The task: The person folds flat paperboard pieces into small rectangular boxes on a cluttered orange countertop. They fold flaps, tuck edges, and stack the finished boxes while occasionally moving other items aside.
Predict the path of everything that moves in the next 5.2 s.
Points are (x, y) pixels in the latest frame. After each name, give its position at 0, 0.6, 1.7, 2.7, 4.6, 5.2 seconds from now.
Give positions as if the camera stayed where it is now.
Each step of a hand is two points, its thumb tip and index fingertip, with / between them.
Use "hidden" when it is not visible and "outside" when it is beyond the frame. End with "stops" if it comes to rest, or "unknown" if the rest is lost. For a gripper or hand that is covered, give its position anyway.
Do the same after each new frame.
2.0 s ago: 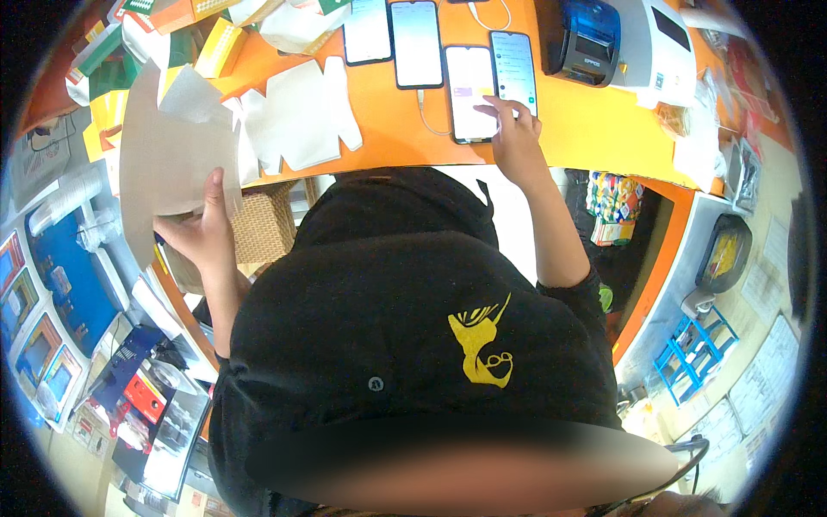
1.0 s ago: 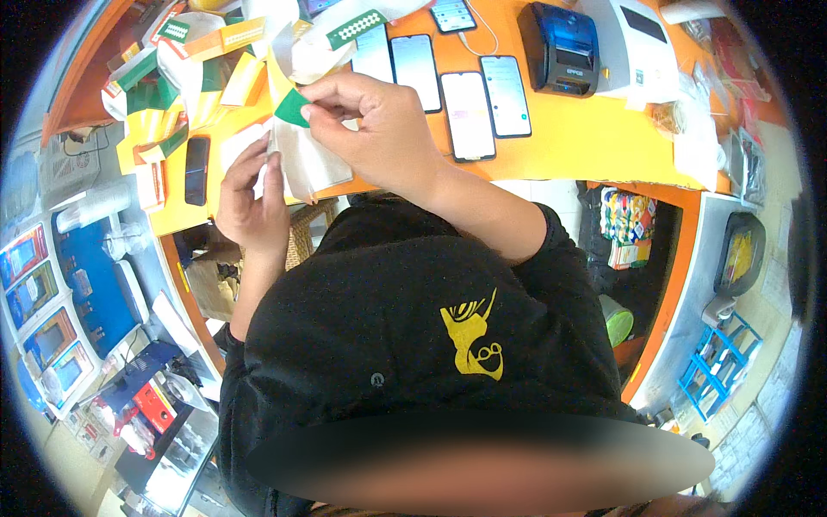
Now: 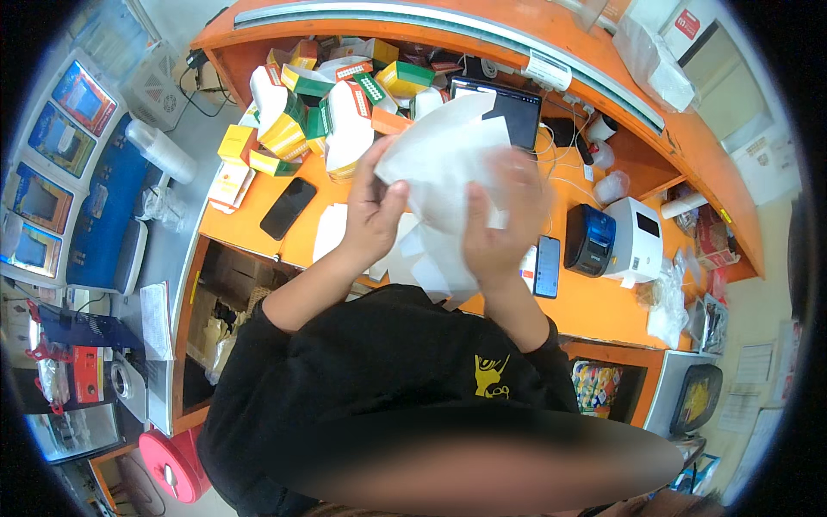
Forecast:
printed paperboard food box: (446, 181) (415, 152) (417, 139) (528, 220) (416, 223) (435, 210)
left hand: (405, 183)/(396, 136) (395, 166)/(403, 156) (360, 154)/(373, 134) (447, 216)/(452, 209) (469, 226)/(464, 213) (481, 250)/(471, 246)
right hand: (472, 180)/(488, 159) (431, 209)/(433, 195) (433, 211)/(437, 183) (471, 221)/(474, 209) (476, 232)/(475, 222) (463, 231)/(465, 208)

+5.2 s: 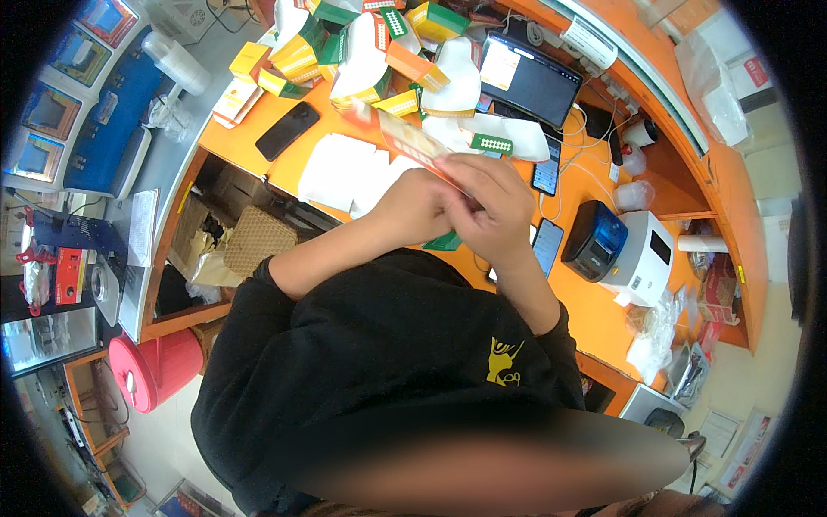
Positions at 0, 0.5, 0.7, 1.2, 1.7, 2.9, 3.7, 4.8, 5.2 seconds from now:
printed paperboard food box: (420, 155) (431, 137) (426, 149) (444, 163) (444, 161) (449, 183) (413, 183) (171, 102) (167, 49)
left hand: (465, 212)/(456, 205) (403, 192)/(425, 168) (390, 146)/(430, 155) (456, 173)/(461, 164) (466, 181)/(470, 172) (424, 165)/(419, 157) (391, 181)/(389, 171) (152, 94)/(187, 68) (181, 86)/(173, 62)
right hand: (445, 184)/(450, 158) (449, 189)/(452, 173) (449, 190)/(453, 180) (477, 178)/(488, 167) (480, 193)/(490, 183) (497, 150)/(509, 137) (397, 167)/(400, 161) (218, 43)/(233, 55) (205, 24)/(210, 0)

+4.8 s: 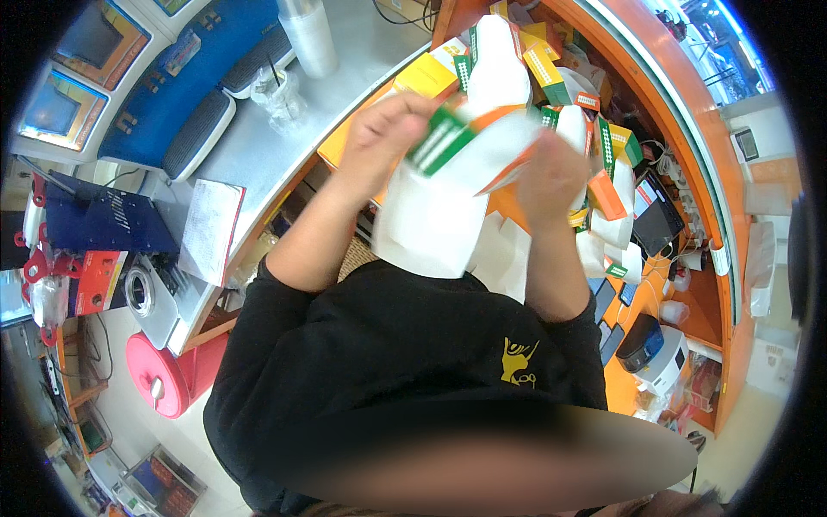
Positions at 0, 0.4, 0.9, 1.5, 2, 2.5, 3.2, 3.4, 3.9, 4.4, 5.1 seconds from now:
printed paperboard food box: (452, 181) (405, 39) (432, 94) (435, 70) (483, 63) (457, 63) (457, 63) (457, 63) (478, 61) (397, 95) (398, 130)
stack of nested paperboard boxes: (424, 78) hidden hidden hidden (415, 120) (397, 137) (401, 143) stops
left hand: (407, 135)/(434, 98) (420, 124)/(371, 50) (344, 99)/(385, 75) (413, 115)/(410, 84) (432, 97)/(433, 78) (382, 125)/(388, 119) (393, 182)/(408, 140) (387, 196)/(410, 141) (384, 186)/(404, 141) (378, 145)/(386, 134) (389, 118)/(380, 110)
right hand: (535, 125)/(531, 147) (490, 51)/(519, 25) (450, 77)/(409, 72) (424, 108)/(450, 54) (451, 93)/(473, 86) (405, 162)/(392, 118) (422, 165)/(407, 141) (436, 111)/(436, 107) (483, 86)/(488, 87) (430, 97)/(442, 79) (412, 132)/(424, 123)

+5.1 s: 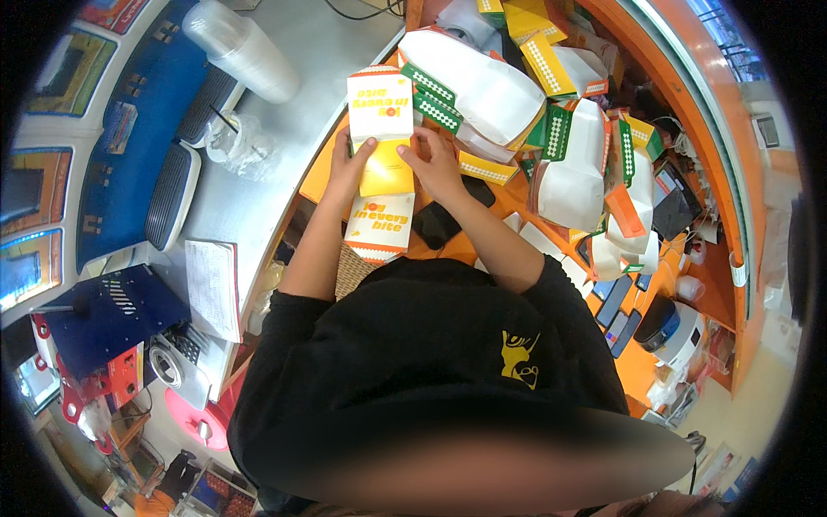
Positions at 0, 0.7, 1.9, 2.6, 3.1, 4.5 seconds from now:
printed paperboard food box: (476, 84) (476, 84) (441, 199) (385, 173) (386, 177) (387, 185)
left hand: (371, 139)/(359, 126) (370, 149)/(354, 132) (384, 131)/(358, 99) (350, 129)/(351, 122) (373, 175)/(359, 155) (384, 133)/(364, 117)
right hand: (401, 151)/(412, 134) (421, 104)/(423, 101) (460, 190)/(416, 154) (366, 165)/(356, 132) (395, 208)/(369, 138) (372, 186)/(396, 128)

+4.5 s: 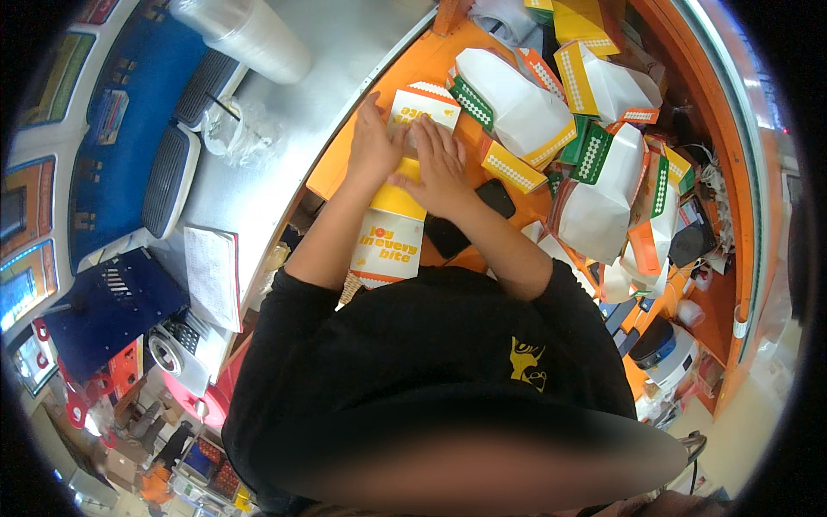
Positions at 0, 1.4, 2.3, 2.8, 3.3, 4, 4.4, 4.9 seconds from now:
printed paperboard food box: (402, 184) (374, 141) (375, 151) (374, 149) (373, 157) (382, 170) (382, 165) (392, 163)
left hand: (403, 127)/(381, 105) (394, 200)/(391, 178) (370, 232)/(375, 213) (404, 185)/(373, 186) (374, 194)/(342, 196) (344, 176)/(341, 174) (400, 192)/(356, 165) (394, 194)/(351, 165)
right hand: (386, 185)/(417, 123) (365, 113)/(403, 79) (364, 109)/(404, 75) (366, 110)/(406, 70) (389, 100)/(394, 76) (386, 103)/(420, 75) (379, 118)/(422, 85) (370, 125)/(415, 85)

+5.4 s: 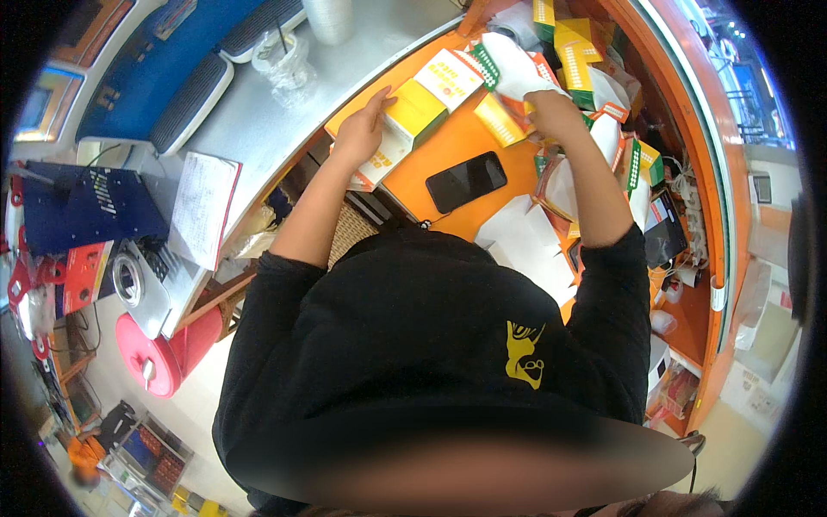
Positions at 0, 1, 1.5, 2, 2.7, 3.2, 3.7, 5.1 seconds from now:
printed paperboard food box: (517, 75) (418, 89) (423, 94) (412, 88) (416, 124) (410, 129) (417, 119) hidden
printed paperboard food box: (500, 118) (500, 118) (500, 118) (500, 118) (500, 118) (500, 118) (505, 94) (439, 108)
left hand: (383, 119)/(386, 90) (397, 112)/(393, 112) (398, 133)/(405, 124) (377, 122)/(383, 109) (405, 126)/(387, 109) (406, 128)/(408, 85) (414, 116)/(411, 99) (407, 119)/(400, 115)
right hand: (529, 117)/(529, 104) (404, 122)/(400, 52) (414, 107)/(421, 68) (451, 90)/(399, 57) (443, 131)/(410, 98) (429, 145)/(390, 108) (501, 111)/(496, 95) (391, 64)/(401, 66)

